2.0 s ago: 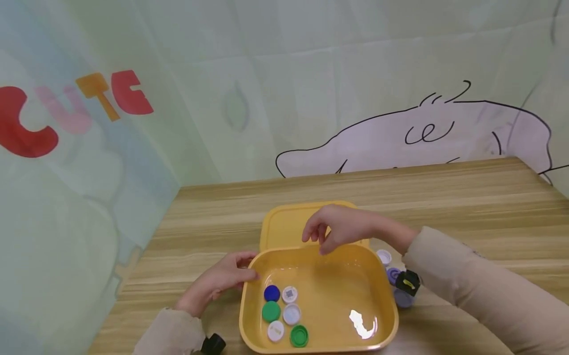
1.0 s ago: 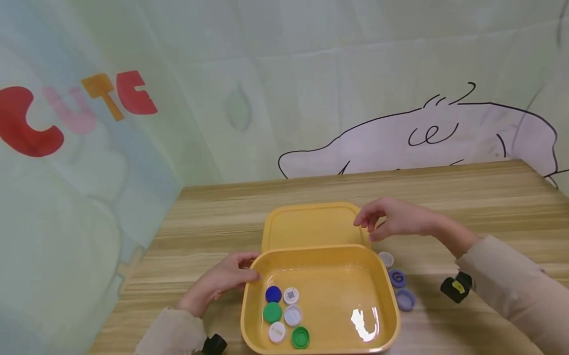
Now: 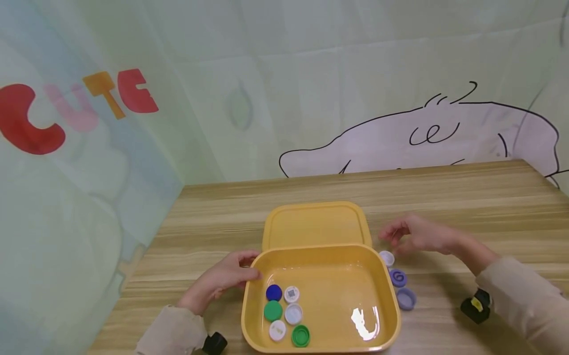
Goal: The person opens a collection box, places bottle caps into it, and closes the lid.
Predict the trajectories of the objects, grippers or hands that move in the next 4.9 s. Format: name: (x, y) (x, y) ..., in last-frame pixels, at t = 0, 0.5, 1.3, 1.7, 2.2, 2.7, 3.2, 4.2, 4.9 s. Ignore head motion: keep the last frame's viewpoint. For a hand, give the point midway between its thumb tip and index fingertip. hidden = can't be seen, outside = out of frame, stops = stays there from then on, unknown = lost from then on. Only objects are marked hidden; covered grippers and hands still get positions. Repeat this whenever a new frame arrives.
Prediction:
white bottle cap: (387, 258) (387, 258) (385, 258) (385, 258) (385, 254) (385, 244) (380, 234) (354, 231) (318, 240)
right hand: (375, 246) (374, 255) (371, 260) (370, 262) (371, 257) (372, 247) (366, 237) (339, 232) (306, 242)

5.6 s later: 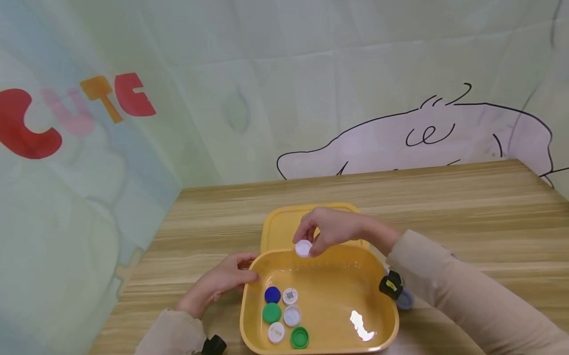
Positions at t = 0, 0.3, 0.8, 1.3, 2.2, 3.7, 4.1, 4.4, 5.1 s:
white bottle cap: (304, 248) (297, 255) (290, 266) (281, 276) (278, 282) stops
right hand: (292, 250) (285, 257) (279, 266) (270, 276) (269, 283) (297, 238) (315, 232) (324, 230) (349, 232)

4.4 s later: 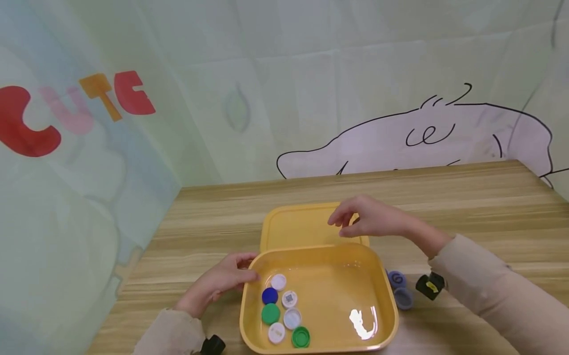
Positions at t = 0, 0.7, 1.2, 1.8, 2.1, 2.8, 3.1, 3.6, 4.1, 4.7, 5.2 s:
purple bottle cap with swirl mark: (397, 280) (397, 280) (397, 280) (397, 280) (397, 280) (397, 280) (396, 278) (394, 275) (395, 261) (387, 241) (373, 236)
right hand: (324, 230) (349, 232) (367, 239) (384, 253) (386, 259) (386, 273) (384, 275) (382, 275) (383, 263) (376, 243) (361, 238)

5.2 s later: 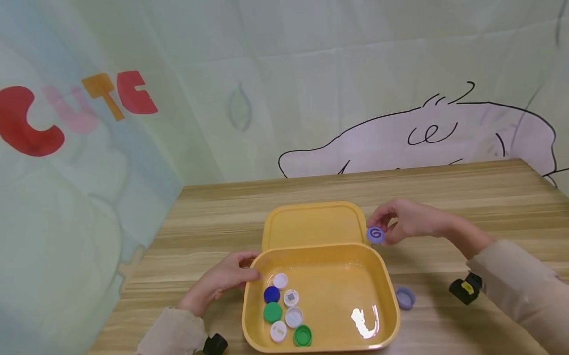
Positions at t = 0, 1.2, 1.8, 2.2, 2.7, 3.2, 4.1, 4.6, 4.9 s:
purple bottle cap with swirl mark: (375, 235) (343, 236) (323, 252) (313, 257) (299, 269) (306, 289) (304, 302) stops
right hand: (363, 237) (332, 237) (313, 253) (303, 257) (291, 269) (298, 288) (296, 299) (288, 278) (288, 265)

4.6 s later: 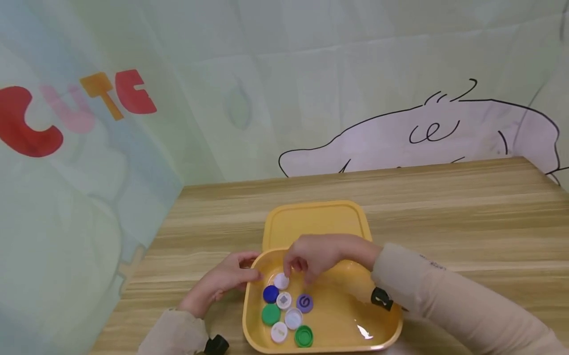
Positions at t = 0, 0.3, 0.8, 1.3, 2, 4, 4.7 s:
right hand: (288, 278) (289, 265) (305, 246) (333, 239) (355, 244) unknown

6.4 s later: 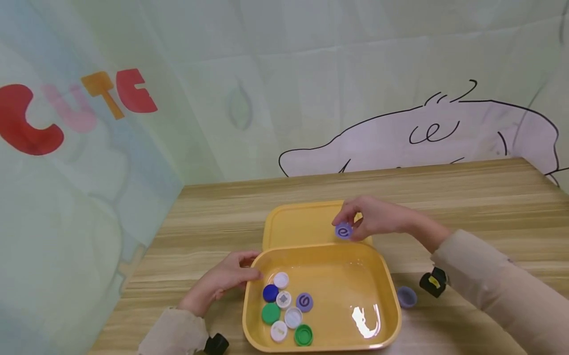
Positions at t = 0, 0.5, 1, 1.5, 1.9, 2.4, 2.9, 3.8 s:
purple bottle cap with swirl mark: (343, 231) (327, 237) (313, 242) (304, 246) (300, 254) (296, 264) (295, 274) (299, 285)
right hand: (330, 233) (314, 240) (300, 243) (292, 249) (288, 256) (285, 264) (283, 276) (287, 285)

